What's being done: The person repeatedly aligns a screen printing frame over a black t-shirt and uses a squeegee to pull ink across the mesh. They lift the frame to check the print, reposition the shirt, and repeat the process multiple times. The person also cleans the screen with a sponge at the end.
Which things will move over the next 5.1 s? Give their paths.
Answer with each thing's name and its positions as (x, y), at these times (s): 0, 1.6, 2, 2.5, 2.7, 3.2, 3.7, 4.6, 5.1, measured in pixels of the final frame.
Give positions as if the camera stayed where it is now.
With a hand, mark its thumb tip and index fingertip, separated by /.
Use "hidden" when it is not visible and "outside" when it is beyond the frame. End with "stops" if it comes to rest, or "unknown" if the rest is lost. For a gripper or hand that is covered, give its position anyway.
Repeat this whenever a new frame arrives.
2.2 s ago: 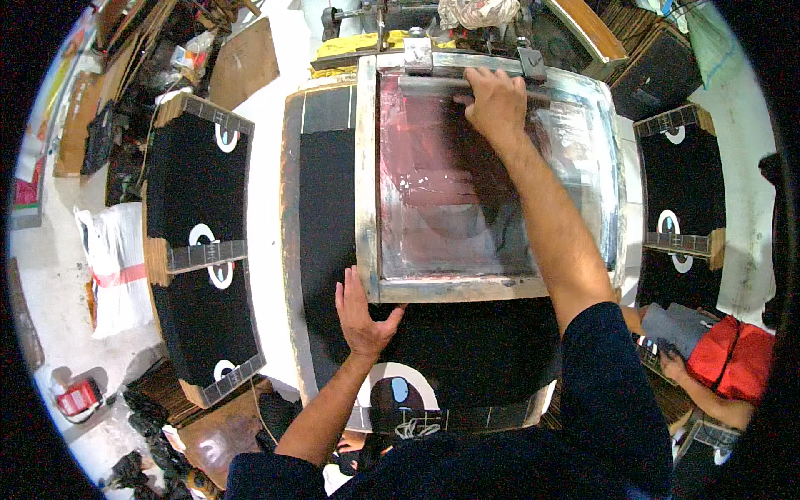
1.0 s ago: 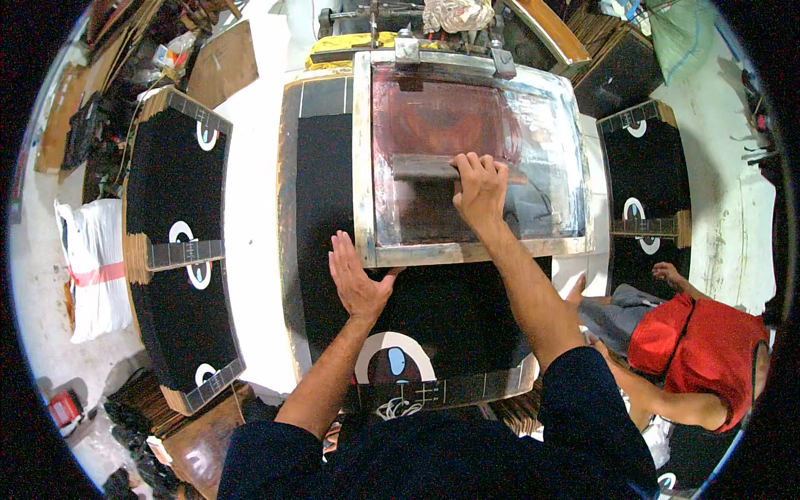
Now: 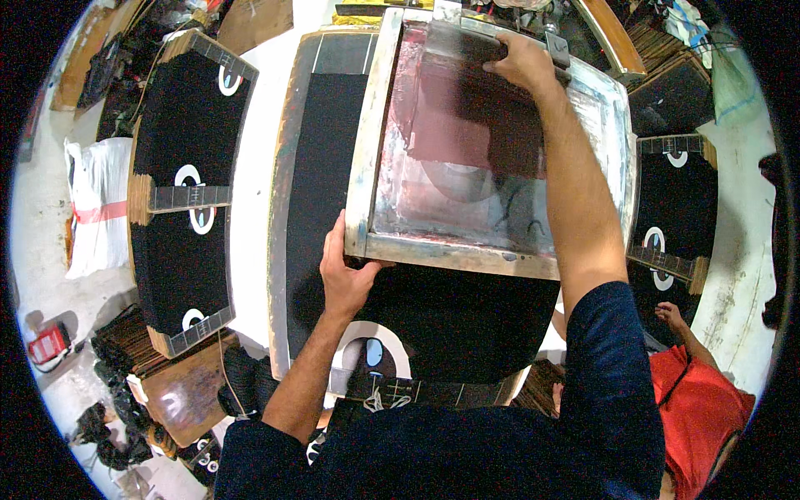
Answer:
screen printing frame: (490, 145) (595, 2) outside outside outside outside outside (609, 15) (682, 71)
black t-shirt on board: hidden hidden (326, 252) (303, 240) (264, 231) (218, 326) (340, 244) (440, 228) (424, 242)
left hand: (388, 258)/(343, 210) (308, 341)/(311, 338) (307, 345)/(301, 339) (267, 345)/(265, 343) (233, 302)/(230, 294) (265, 425)/(253, 430) (428, 380)/(423, 361) (274, 324)/(285, 336) (301, 355)/(273, 337)

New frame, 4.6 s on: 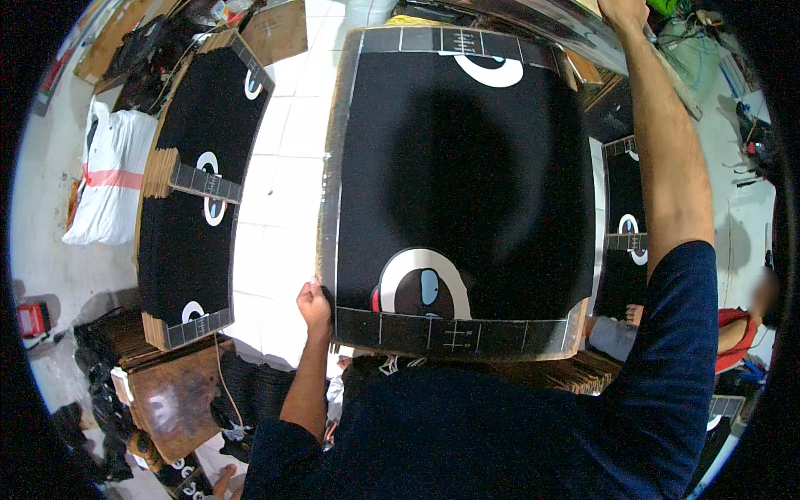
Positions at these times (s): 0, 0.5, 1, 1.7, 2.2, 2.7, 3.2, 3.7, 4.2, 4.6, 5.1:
wooden squeegee: hidden hidden hidden (539, 98) (504, 80) (497, 120) (498, 91) (498, 125) (503, 110) (496, 66) (509, 126)
screen printing frame: (562, 27) (600, 47) (612, 54) (542, 95) (505, 125) (504, 126) (503, 128) (505, 126) (507, 121) (504, 123) (511, 122)
black t-shirt on board: (460, 190) (448, 203) (448, 197) (469, 182) stops
left hand: (312, 277)/(322, 290) (340, 306)/(310, 290) (340, 294)/(306, 282) (397, 103)/(426, 109) (436, 204)/(402, 160) (435, 205)/(402, 162) (431, 204)/(401, 162) (433, 192)/(400, 152) (437, 190)/(397, 149) (433, 191)/(397, 149) (437, 185)/(406, 140)
right hand: outside outside outside (550, 107)/(550, 92) (502, 89)/(501, 71) (495, 125)/(497, 107) (494, 94)/(499, 81) (498, 133)/(499, 118) (498, 118)/(500, 99) (488, 77)/(493, 60) (513, 130)/(510, 114)

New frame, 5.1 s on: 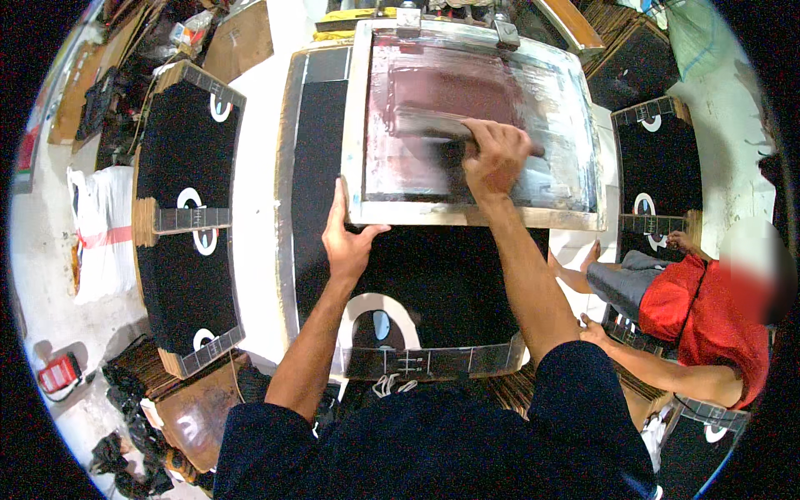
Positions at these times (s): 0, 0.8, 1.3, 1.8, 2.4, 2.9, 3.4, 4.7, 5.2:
wooden squeegee: (469, 135) outside hidden hidden outside outside outside hidden hidden
screen printing frame: (472, 127) outside outside outside outside outside outside (554, 0) (585, 22)
black t-shirt on board: hidden hidden (337, 255) (325, 261) (231, 275) (346, 246) (350, 215) (418, 224) (414, 226)
left hand: (386, 223)/(339, 177) (291, 302)/(286, 304) (322, 358)/(320, 354) (302, 359)/(301, 357) (180, 256)/(180, 255) (500, 358)/(503, 341) (253, 325)/(243, 330) (305, 332)/(284, 330) (302, 324)/(275, 322)
right hand: (475, 140)/(467, 120) outside unknown

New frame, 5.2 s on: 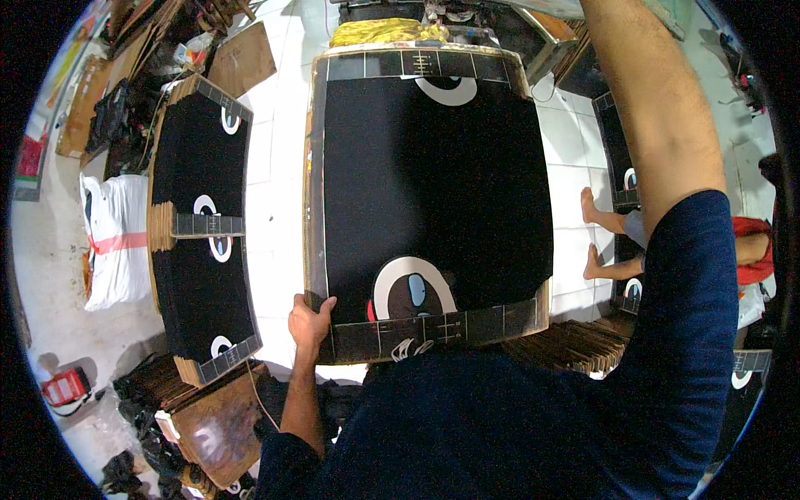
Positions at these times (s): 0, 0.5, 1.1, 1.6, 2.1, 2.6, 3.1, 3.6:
wooden squeegee: hidden hidden (493, 21) (464, 70) (464, 102) (457, 75) (462, 108) (468, 94)
screen printing frame: (550, 10) (539, 0) (490, 51) (475, 105) stops
black t-shirt on board: (431, 203) (432, 195) (435, 185) stops
left hand: (333, 299)/(305, 302) (335, 298)/(306, 297) (345, 132)/(363, 117) (410, 200)/(367, 173) (411, 207)/(372, 173) (410, 207)/(372, 175) (411, 195)/(368, 164) (406, 196)/(366, 166)

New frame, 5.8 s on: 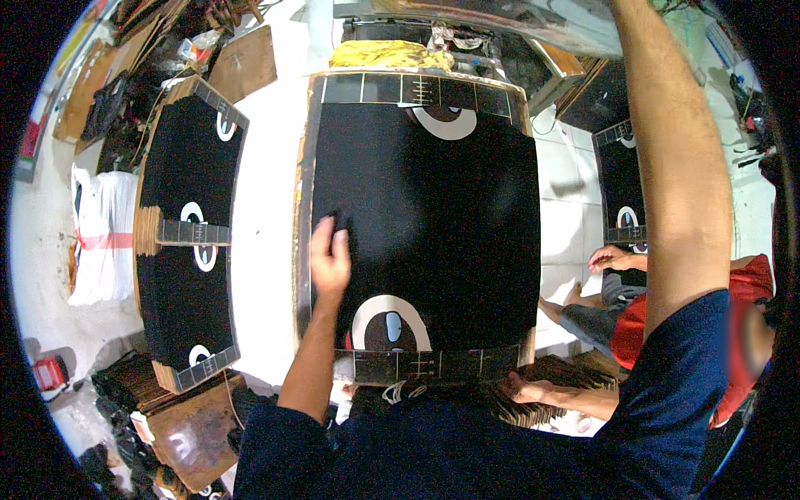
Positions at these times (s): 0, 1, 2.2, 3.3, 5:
screen printing frame: (525, 20) (496, 10) (511, 22) (533, 34) (501, 22)
black t-shirt on board: hidden (324, 312) (364, 255) (441, 243) (416, 228)
left hand: (341, 237)/(329, 223) (310, 372)/(308, 370) (515, 365)/(531, 345) (305, 320)/(316, 332) (317, 331)/(287, 323)

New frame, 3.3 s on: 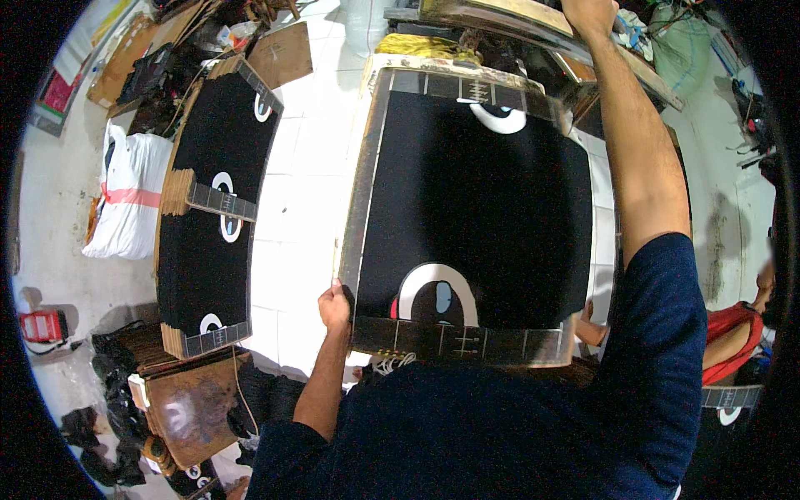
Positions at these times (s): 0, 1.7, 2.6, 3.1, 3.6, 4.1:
screen printing frame: (550, 32) (526, 23) outside (525, 1) (523, 2) (525, 87)
black t-shirt on board: (468, 215) (444, 205) (448, 204) (448, 202) (447, 200) (459, 196)
left hand: (334, 278)/(342, 293) (345, 289)/(315, 281) (480, 110)/(462, 77) unknown

